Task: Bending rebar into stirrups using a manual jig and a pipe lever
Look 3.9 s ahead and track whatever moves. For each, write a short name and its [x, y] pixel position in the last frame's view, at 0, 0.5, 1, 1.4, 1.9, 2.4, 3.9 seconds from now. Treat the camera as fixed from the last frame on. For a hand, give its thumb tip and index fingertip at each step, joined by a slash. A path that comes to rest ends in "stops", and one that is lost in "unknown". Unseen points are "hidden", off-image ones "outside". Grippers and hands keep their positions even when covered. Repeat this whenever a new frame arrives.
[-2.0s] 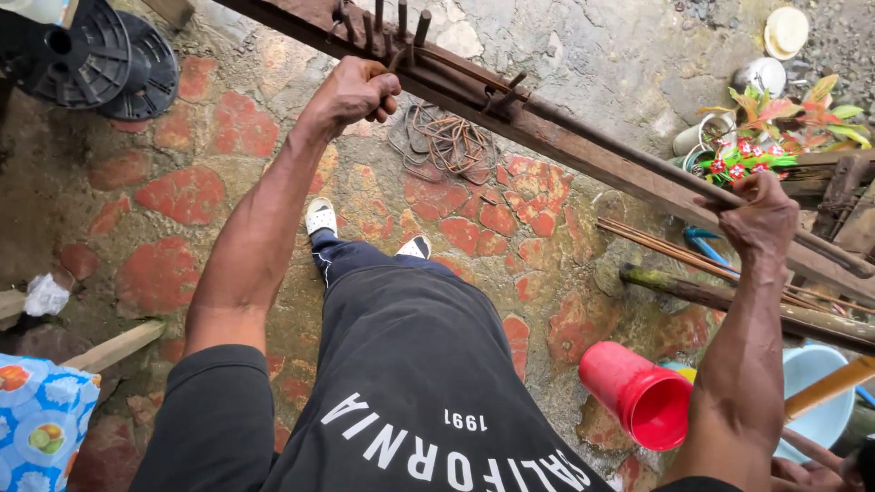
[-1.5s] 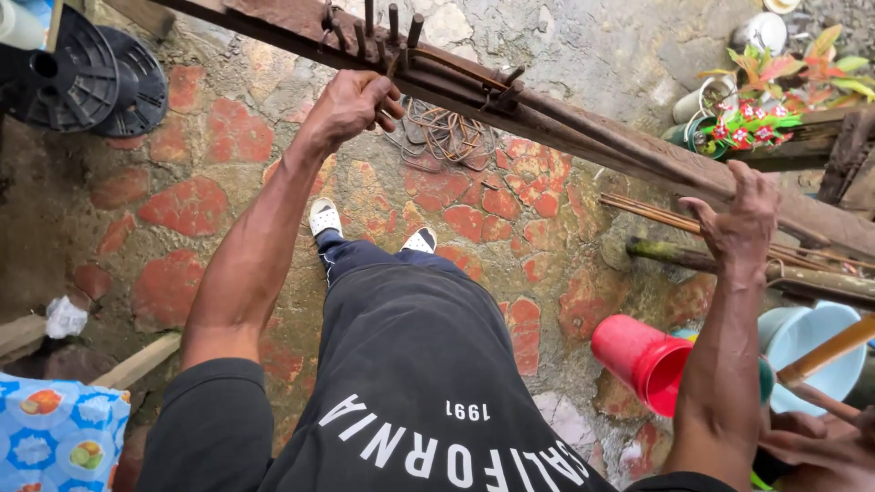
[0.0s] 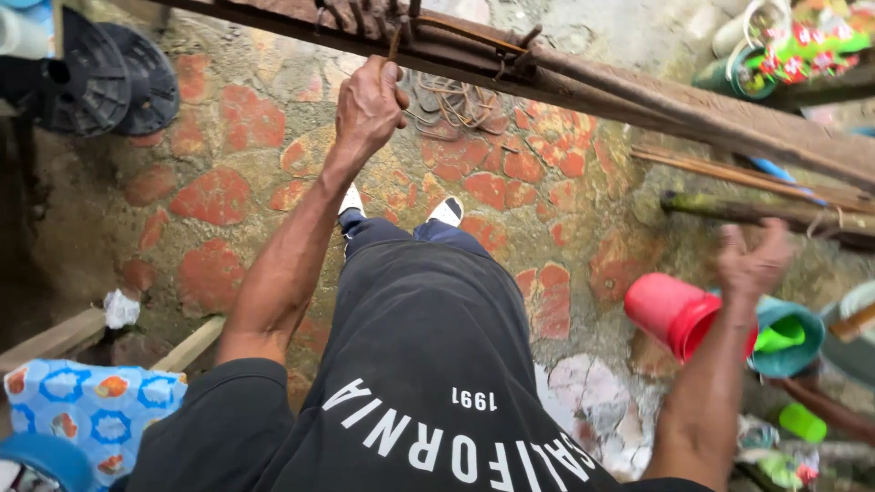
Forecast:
long metal pipe lever: [697, 120] [686, 113] [683, 118] [689, 115] [682, 109] [683, 114] [680, 106]
left hand: [391, 60]/[399, 79] [387, 65]/[394, 81] [383, 68]/[386, 79] [378, 73]/[385, 80] [385, 72]/[388, 78] [384, 62]/[383, 77] [381, 88]/[397, 98]
right hand: [720, 228]/[752, 220] [804, 173]/[849, 159] [808, 180]/[839, 187] [804, 177]/[818, 181] [809, 175]/[820, 183] [793, 164]/[811, 182] [799, 180]/[809, 185]

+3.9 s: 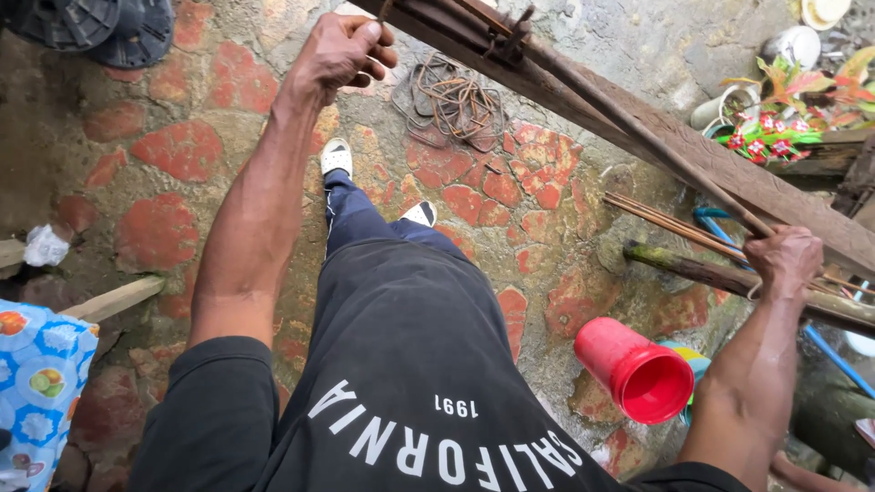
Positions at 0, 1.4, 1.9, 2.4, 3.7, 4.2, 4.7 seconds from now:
rusty bent rebar rod: [472, 12] outside outside [458, 18] hidden [373, 18] [355, 11]
long metal pipe lever: [656, 145] hidden hidden [676, 151] hidden hidden hidden
left hand: [376, 30]/[390, 46] [411, 19]/[425, 31] [420, 29]/[426, 34] [402, 54]/[389, 68] [375, 34]/[374, 59] [367, 26]/[367, 46] [358, 20]/[360, 43]

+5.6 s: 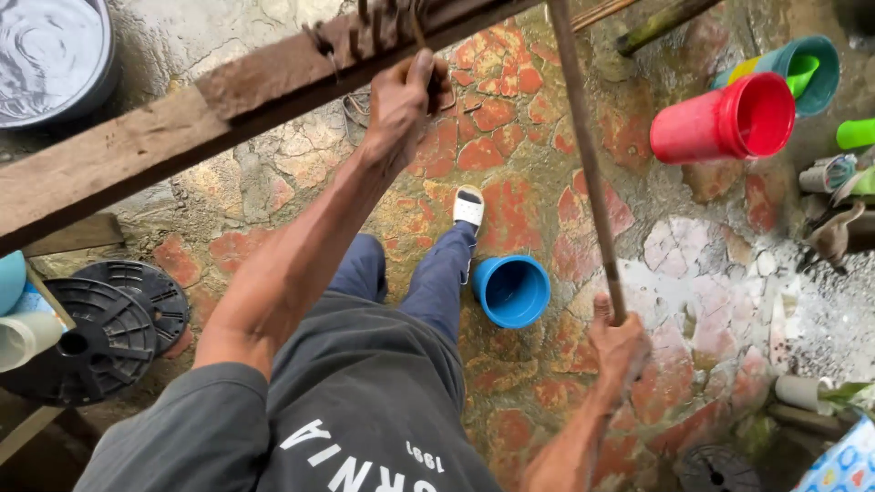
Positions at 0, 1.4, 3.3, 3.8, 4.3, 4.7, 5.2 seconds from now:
rusty bent rebar rod: [417, 25] [419, 9] outside outside outside outside outside
long metal pipe lever: [588, 157] [552, 222] hidden hidden hidden [573, 294] [596, 246]
left hand: [420, 47]/[438, 70] [430, 44]/[442, 70] [436, 68]/[450, 75] [429, 68]/[445, 76] [383, 116]/[403, 117] [338, 190]/[350, 195] [388, 101]/[392, 111]
right hand: [597, 295]/[609, 328] [558, 323]/[556, 368] unknown

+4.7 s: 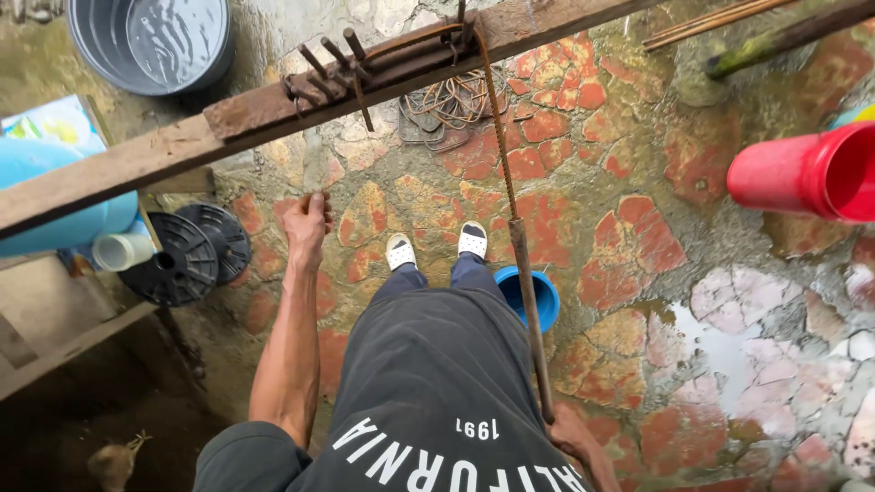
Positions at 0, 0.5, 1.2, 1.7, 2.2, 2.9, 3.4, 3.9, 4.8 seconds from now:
rusty bent rebar rod: [476, 30] [453, 18] [406, 26] outside [385, 6] [357, 88] [325, 79] [325, 81] [353, 79]
long metal pipe lever: [533, 321] [528, 283] [601, 313] [661, 263] [646, 162] outside outside outside outside
left hand: [317, 191]/[330, 195] [342, 133]/[350, 140] [343, 73]/[362, 70] [393, 39]/[408, 21] [387, 160]/[409, 155] [359, 121]/[378, 110] [343, 117]/[359, 105] [341, 120]/[358, 109] [367, 134]/[380, 126]
right hand: [532, 424]/[534, 426] [515, 344]/[526, 373] [576, 333]/[610, 320] [652, 331]/[691, 327] [677, 222]/[709, 217] outside outside outside outside

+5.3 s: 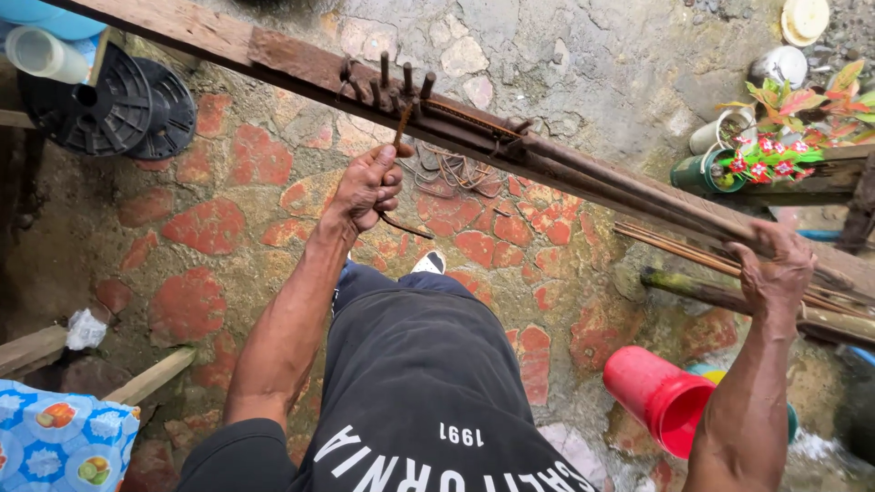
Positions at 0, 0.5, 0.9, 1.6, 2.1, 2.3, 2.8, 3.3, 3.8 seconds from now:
long metal pipe lever: [684, 208] [677, 204] [681, 205] [676, 195] [675, 190] [673, 188] [660, 190] stops
right hand: [732, 240]/[747, 224] [778, 261]/[809, 263] [769, 264]/[801, 276] [770, 264]/[790, 271] [774, 257]/[788, 259] [777, 260]/[796, 269] [780, 268]/[785, 265] [779, 264]/[786, 261] [779, 260]/[784, 255]

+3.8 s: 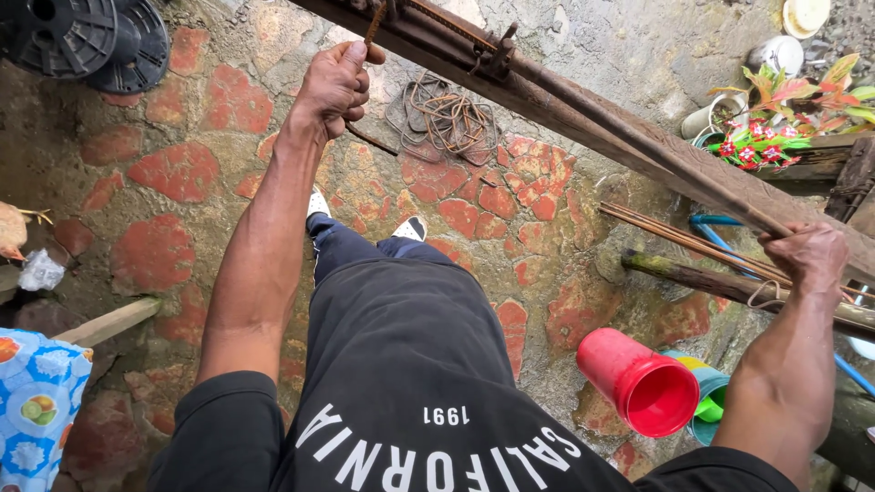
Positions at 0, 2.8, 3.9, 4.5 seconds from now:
rusty bent rebar rod: [380, 14] outside [407, 11] [396, 6]
long metal pipe lever: [656, 153] hidden [442, 276] [438, 243]
left hand: [362, 42]/[376, 60] [374, 28]/[380, 54] [362, 56]/[363, 84] [358, 60]/[363, 82]

